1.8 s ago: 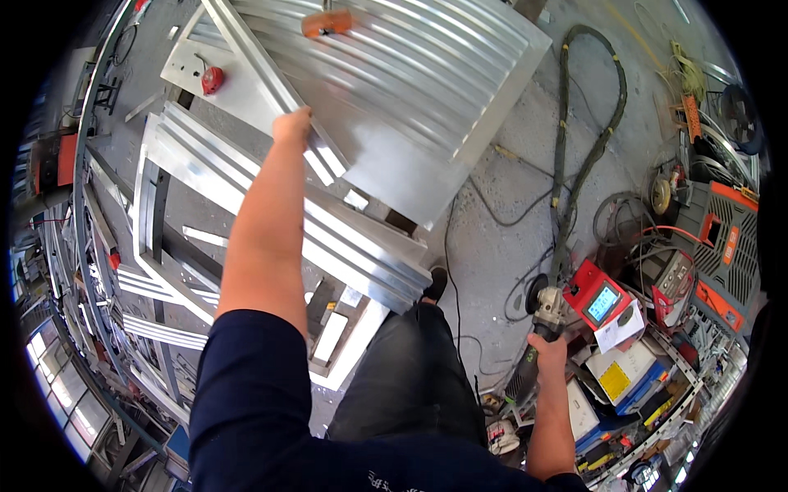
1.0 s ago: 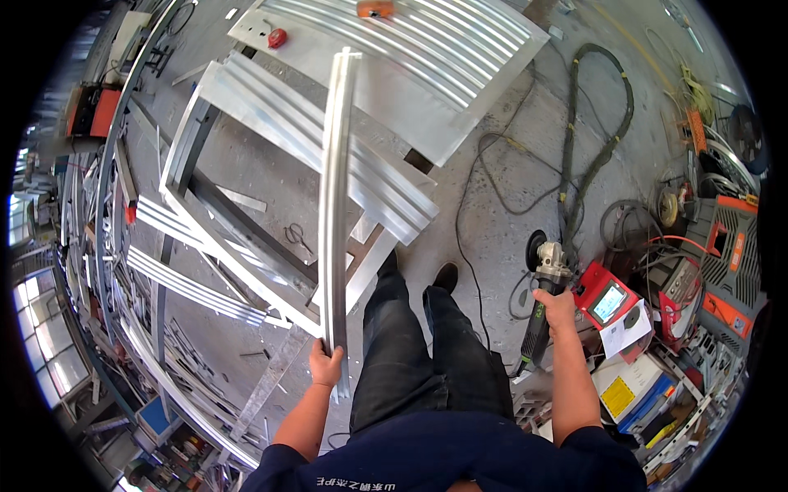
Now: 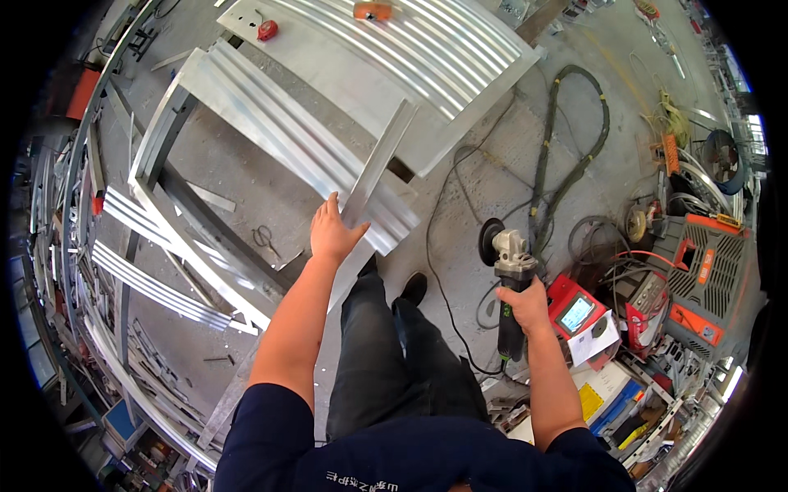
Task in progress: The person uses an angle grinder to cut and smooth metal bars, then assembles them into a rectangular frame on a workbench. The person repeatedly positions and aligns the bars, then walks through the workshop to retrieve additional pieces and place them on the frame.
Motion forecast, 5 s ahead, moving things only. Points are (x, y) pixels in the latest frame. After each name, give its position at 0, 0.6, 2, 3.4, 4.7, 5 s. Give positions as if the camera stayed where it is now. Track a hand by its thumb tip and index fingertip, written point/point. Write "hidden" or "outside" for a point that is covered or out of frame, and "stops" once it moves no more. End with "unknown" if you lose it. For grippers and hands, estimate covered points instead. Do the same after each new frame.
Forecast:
angle grinder: (512, 283) (501, 169) (475, 112) (458, 87) (545, 171) (550, 171)
narrow metal channel strip: (351, 215) (365, 207) (365, 211) (365, 212) (270, 176) (165, 280)
left hand: (364, 224)/(333, 195) (367, 222)/(357, 206) (364, 227)/(355, 209) (370, 225)/(357, 207) (280, 206)/(268, 195) (73, 209)/(84, 210)
right hand: (499, 290)/(509, 275) (493, 181)/(501, 166) (477, 125)/(480, 110) (464, 101)/(467, 89) (536, 172)/(540, 167) (541, 172)/(543, 166)

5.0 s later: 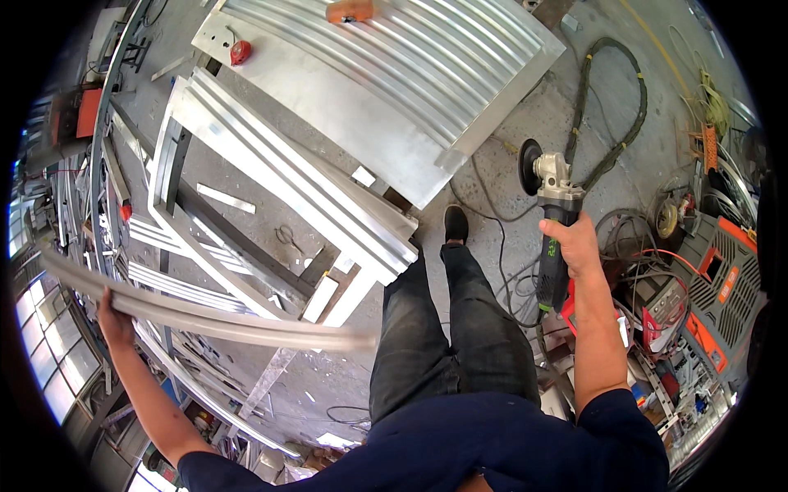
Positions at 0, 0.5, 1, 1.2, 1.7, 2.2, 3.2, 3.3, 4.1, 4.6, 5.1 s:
angle grinder: (557, 219) (540, 213) (488, 214) (475, 213) (431, 223) (423, 214) (416, 208) (412, 207) (395, 188) (452, 194) (524, 207)
narrow metal channel strip: (197, 320) (334, 266) (334, 250) (316, 256) (322, 263) (321, 264) (321, 264) (321, 264) (319, 266) (318, 264) (325, 261)
left hand: (106, 290)/(114, 283) (261, 330)/(269, 323) (274, 314)/(280, 321) (335, 261)/(297, 238) (361, 237)/(346, 224) (362, 238)/(348, 228) (363, 238)/(349, 230) (363, 238)/(349, 230) (364, 240)/(351, 230) (365, 244)/(344, 221) (487, 293)/(498, 253)
right hand: (543, 224)/(551, 208) (545, 222)/(555, 209) (513, 217)/(527, 204) (503, 220)/(517, 205) (464, 246)/(481, 217) (452, 234)/(470, 208) (449, 234)/(467, 206) (447, 232)/(465, 205) (441, 215)/(454, 186) (475, 207)/(488, 187) (520, 212)/(527, 208)

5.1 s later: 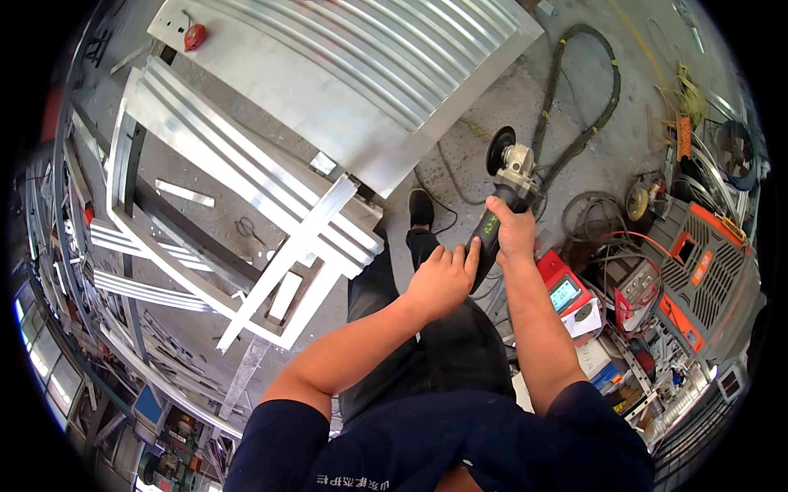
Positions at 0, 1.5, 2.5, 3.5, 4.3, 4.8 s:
angle grinder: (505, 200) (376, 89) (387, 87) (382, 105) stops
narrow metal channel strip: (286, 258) (271, 269) (284, 266) (149, 309) (187, 256) (204, 272)
left hand: (459, 284)/(470, 243) (304, 299)/(268, 285) (271, 302)/(258, 290) (127, 315)/(138, 300) (229, 291)/(235, 294) (227, 293)/(232, 295)
right hand: (492, 199)/(499, 195) (387, 118)/(397, 83) (400, 124)/(412, 86) (241, 338)/(235, 308) (231, 286)/(238, 270) (228, 290)/(234, 273)

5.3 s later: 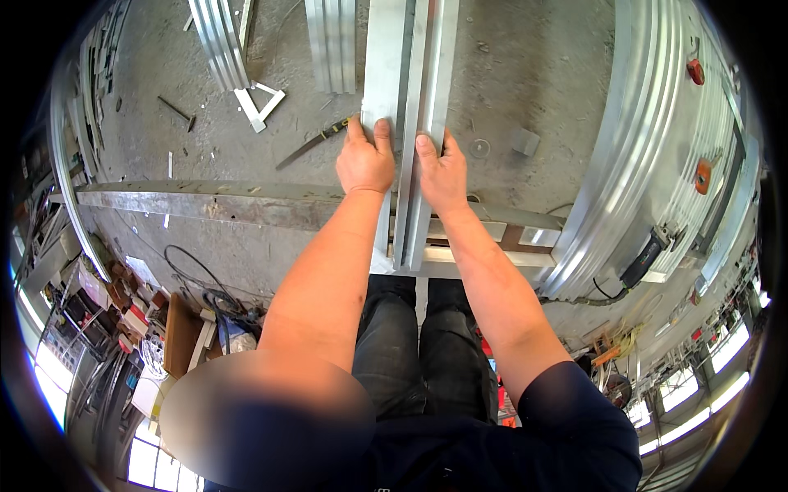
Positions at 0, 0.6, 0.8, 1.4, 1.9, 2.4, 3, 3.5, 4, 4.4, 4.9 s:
narrow metal channel strip: (430, 92) (424, 88) (420, 88) (397, 96) (397, 28) (392, 22) stops
wide ribbed metal panel: (638, 141) (638, 141) (638, 141) (638, 141) (631, 123) (632, 116) (558, 76) (565, 64) (572, 94) (564, 117) (574, 143)
left hand: (384, 119)/(358, 118) (405, 129)/(358, 120) (407, 130)/(357, 123) (396, 132)/(341, 122) (394, 132)/(342, 123) (541, 201)/(516, 140) (554, 121)/(527, 89) (561, 110)/(539, 86) (568, 112)/(547, 90) (569, 105)/(547, 84) (568, 144)/(530, 100)
right hand: (419, 137)/(425, 124) (408, 131)/(426, 118) (410, 129)/(428, 116) (541, 165)/(583, 149) (587, 197)/(636, 191) (558, 237)/(610, 213) (601, 165)/(628, 161) (600, 169)/(628, 163) (600, 170)/(628, 164) (602, 166)/(628, 161) (605, 161)/(629, 157)

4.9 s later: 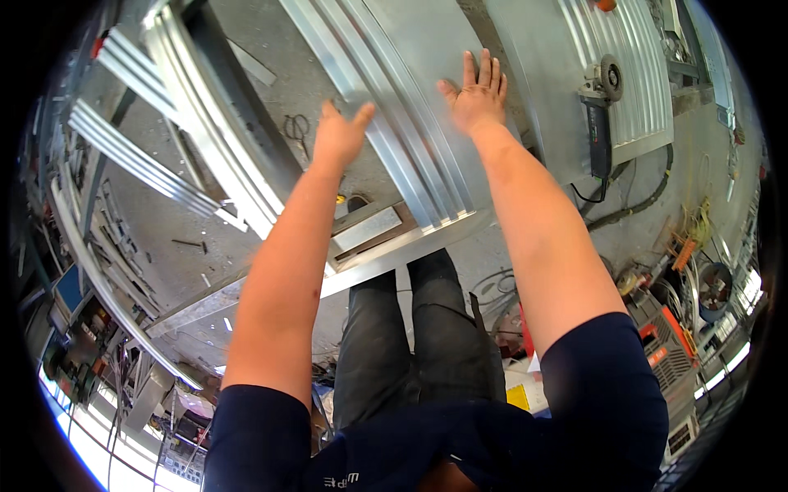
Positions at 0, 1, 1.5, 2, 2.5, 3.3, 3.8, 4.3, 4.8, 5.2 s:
wide ribbed metal panel: (388, 98) (355, 32) stops
left hand: (370, 110)/(329, 105) (251, 257)/(249, 255) (471, 354)/(471, 340) (431, 359)/(421, 349) (340, 400)/(326, 388) (211, 359)/(209, 350) (198, 384)/(197, 379) (136, 307)/(137, 303) (97, 174)/(102, 174) (110, 221)/(111, 223)
right hand: (443, 81)/(470, 52) (439, 393)/(431, 392) (460, 396)/(450, 392) (464, 388)/(456, 384) (505, 374)/(500, 370) (459, 364)/(462, 359) (419, 317)/(424, 305) (400, 329)/(403, 322) (280, 393)/(296, 390) (222, 370)/(246, 361)

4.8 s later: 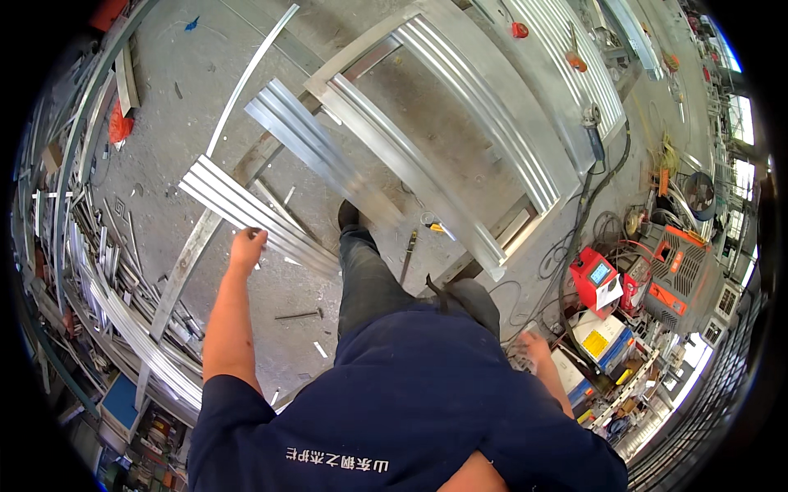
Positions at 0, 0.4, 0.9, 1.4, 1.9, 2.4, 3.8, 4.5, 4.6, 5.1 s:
ribbed metal panel: (323, 154) (323, 154) (323, 154) (323, 154) (319, 165) (320, 179) (449, 148) (414, 173) (416, 171) (421, 163)
left hand: (264, 234)/(261, 235) (263, 289)/(258, 293) (291, 201)/(281, 200) (272, 222)/(255, 220) (267, 109)/(253, 93) (285, 140)/(288, 123) outside (408, 103)/(400, 109) (407, 105)/(399, 111) (399, 92)/(393, 96)
right hand: (522, 331)/(519, 334) (506, 320)/(504, 316) (492, 308)/(489, 307) (496, 272)/(490, 275) (445, 335)/(443, 338) (411, 319)/(408, 323) (526, 280)/(522, 262) (500, 223)/(494, 218) (502, 218)/(495, 214) (499, 202)/(491, 200)

